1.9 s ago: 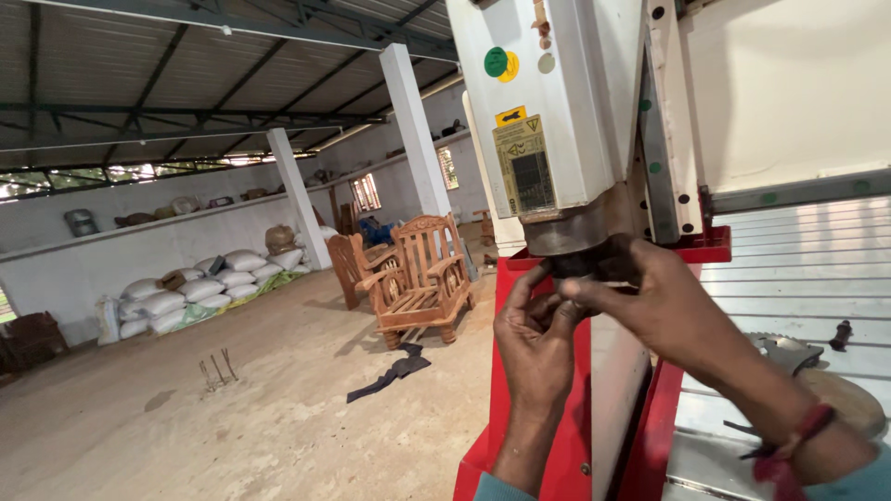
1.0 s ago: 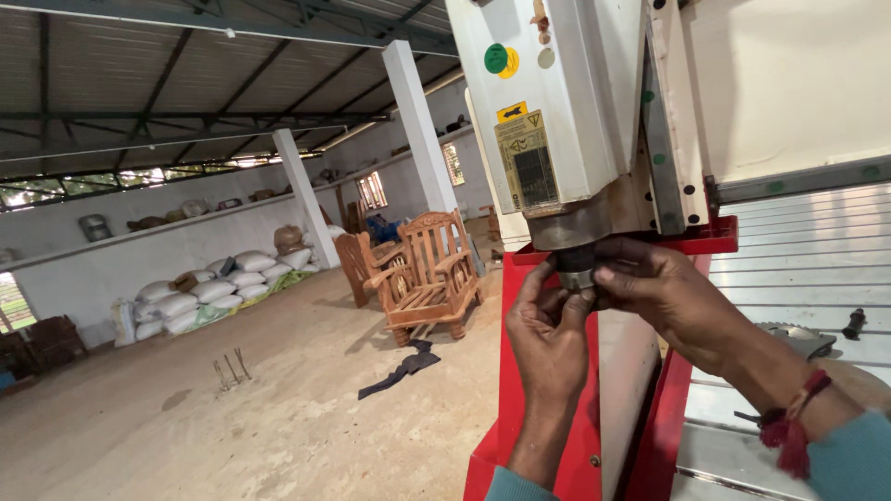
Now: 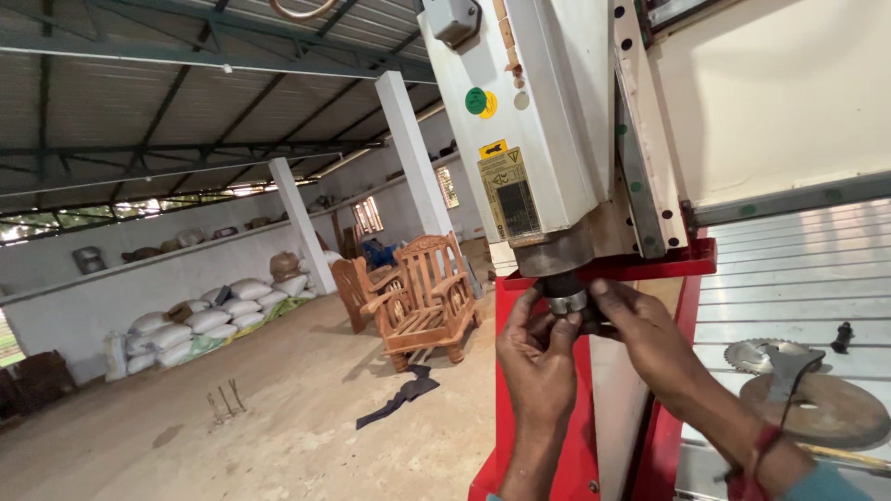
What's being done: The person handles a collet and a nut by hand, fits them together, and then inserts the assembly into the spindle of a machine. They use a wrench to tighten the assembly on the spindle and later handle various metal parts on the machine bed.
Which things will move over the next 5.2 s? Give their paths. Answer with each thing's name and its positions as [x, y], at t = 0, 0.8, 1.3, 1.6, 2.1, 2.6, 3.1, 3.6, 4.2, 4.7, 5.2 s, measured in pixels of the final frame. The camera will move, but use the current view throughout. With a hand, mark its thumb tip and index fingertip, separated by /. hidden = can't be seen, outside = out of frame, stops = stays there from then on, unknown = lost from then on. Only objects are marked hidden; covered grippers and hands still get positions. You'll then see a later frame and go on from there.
right hand: [600, 288]/[576, 297] [571, 309]/[573, 289] [566, 310]/[552, 295] [567, 306]/[562, 279] [574, 298]/[564, 285] [576, 295]/[563, 285] [569, 310]/[565, 284] [566, 310]/[556, 289] [580, 307]/[571, 296] [563, 313]/[579, 303] [579, 309]/[563, 299]

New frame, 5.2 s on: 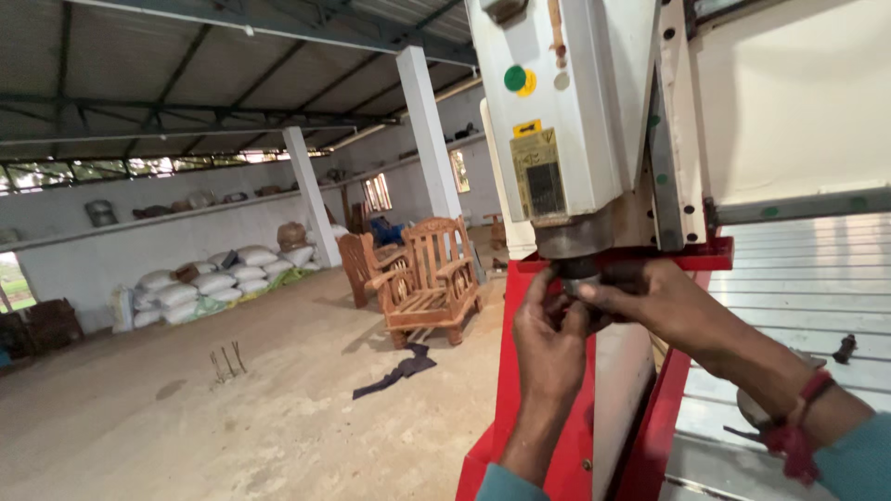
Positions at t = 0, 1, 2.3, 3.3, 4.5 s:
left hand: [581, 300]/[564, 261] [584, 308]/[549, 267] [591, 265]/[582, 267] [592, 267]/[583, 265] [582, 272]/[583, 270]
right hand: [585, 293]/[570, 284] [605, 279]/[606, 280] [587, 293]/[592, 273] [578, 297]/[609, 282] [581, 298]/[597, 285]

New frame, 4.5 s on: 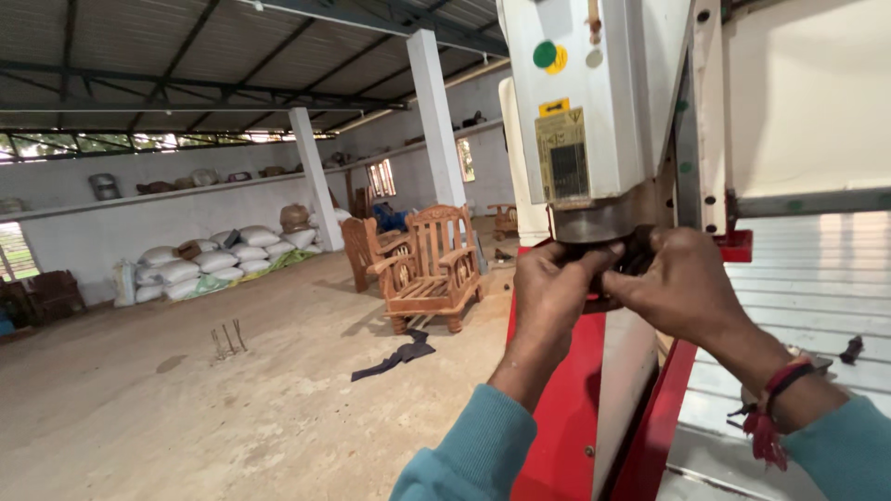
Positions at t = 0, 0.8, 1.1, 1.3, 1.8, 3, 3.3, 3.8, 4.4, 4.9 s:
steel collet nut with router bit: [594, 274] [599, 261] [597, 265] [599, 266] [601, 265] [608, 260] [603, 262] [603, 266] [596, 268] [591, 262]
left hand: [611, 249]/[612, 247] [601, 280]/[606, 279] [601, 280]/[602, 277] [599, 281]/[603, 277] [566, 271]/[571, 257] [582, 258]/[583, 246] [574, 266]/[577, 252] [583, 261]/[618, 258] [598, 267]/[614, 261] [619, 274]/[624, 254]
right hand: [608, 275]/[625, 264] [632, 268]/[622, 248] [617, 269]/[608, 254] [619, 269]/[613, 256] [620, 286]/[619, 266] [596, 307]/[589, 296] [630, 296]/[626, 276] [611, 244]/[580, 249] [606, 249]/[587, 256] [608, 240]/[581, 249]

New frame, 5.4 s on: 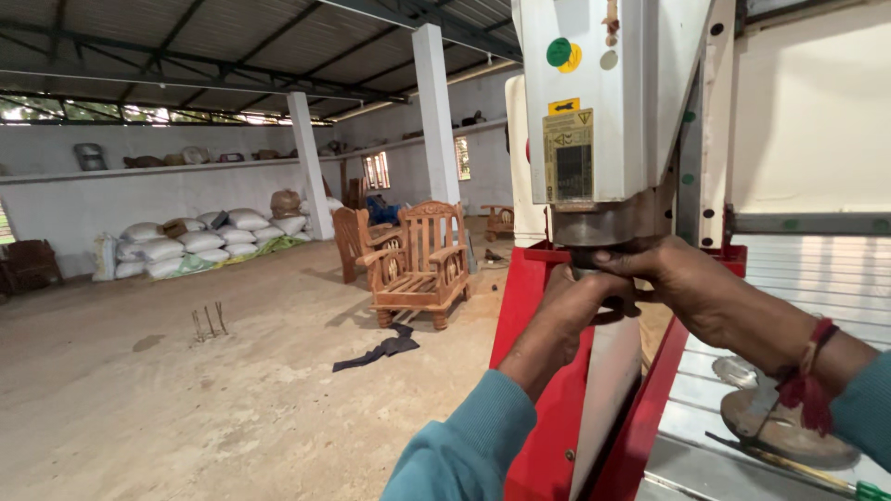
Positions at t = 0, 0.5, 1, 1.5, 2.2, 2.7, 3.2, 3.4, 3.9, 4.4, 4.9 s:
steel collet nut with router bit: [589, 277] [615, 292] stops
black collet wrench: [759, 405] [759, 405] [759, 405] [787, 407] [740, 410] outside outside outside outside outside outside
left hand: [627, 288]/[628, 285] [634, 353]/[586, 317] [738, 480]/[726, 469] [785, 431]/[747, 422] [724, 424]/[711, 430] outside outside outside outside outside outside
right hand: [604, 258]/[596, 267] [702, 277]/[697, 273] outside outside outside outside outside outside outside outside outside

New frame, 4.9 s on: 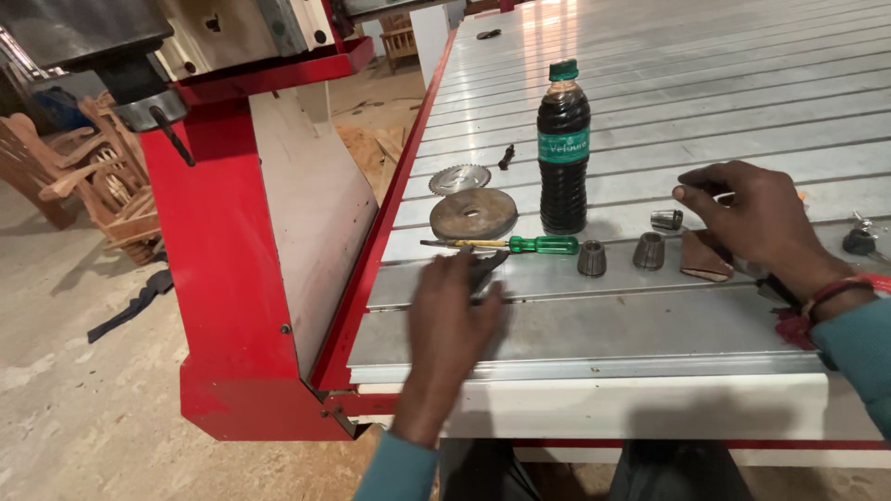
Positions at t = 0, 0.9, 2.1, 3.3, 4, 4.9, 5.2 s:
black collet wrench: [476, 278] [440, 304] stops
dark steel collet: [592, 257] [559, 294] [569, 298] [540, 292] [544, 288] [553, 297] [531, 292]
left hand: [501, 286]/[479, 256] [567, 301]/[570, 270] [579, 323]/[554, 277] [564, 304]/[539, 280] [557, 305]/[528, 304] [557, 314]/[531, 304] [554, 307]/[526, 302]
right hand: [677, 194]/[689, 183] [693, 191]/[696, 182] [704, 175]/[703, 170] [713, 259]/[707, 235] [609, 255]/[614, 224] [674, 236]/[685, 200] [817, 244]/[829, 221]

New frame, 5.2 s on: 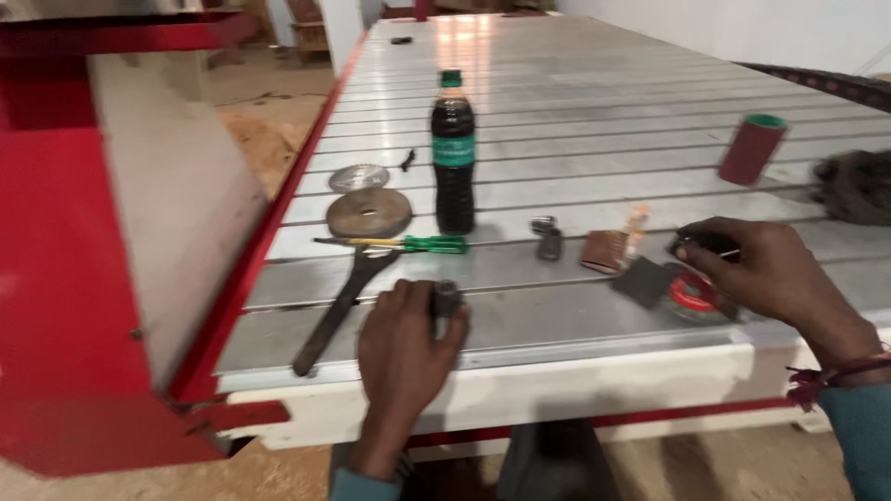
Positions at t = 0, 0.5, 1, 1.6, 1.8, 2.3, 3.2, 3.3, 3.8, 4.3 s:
dark steel collet: [445, 299] [448, 304] [458, 305] [458, 310] [461, 313] [464, 307] [463, 314] [466, 318] [460, 327] [496, 305]
folded brown sandpaper: [604, 250] [604, 250] [624, 261] [654, 213] [601, 247] [588, 281] [616, 265] [605, 269] [506, 320] [521, 307]
left hand: [462, 312]/[437, 308] [464, 322]/[437, 308] [474, 322]/[448, 311] [475, 326]/[455, 306] [478, 327]/[458, 306] [481, 324]/[459, 298] [487, 329]/[469, 308] [483, 335]/[466, 312] [475, 343]/[466, 305] [507, 327]/[493, 290]
right hand: [683, 255]/[693, 237] [716, 250]/[731, 233] [625, 265]/[624, 237] [698, 218]/[669, 187] [652, 254]/[616, 237] [568, 285]/[589, 237] [601, 264]/[606, 251] [594, 269]/[600, 256] [507, 304]/[512, 279] [507, 315]/[499, 281]

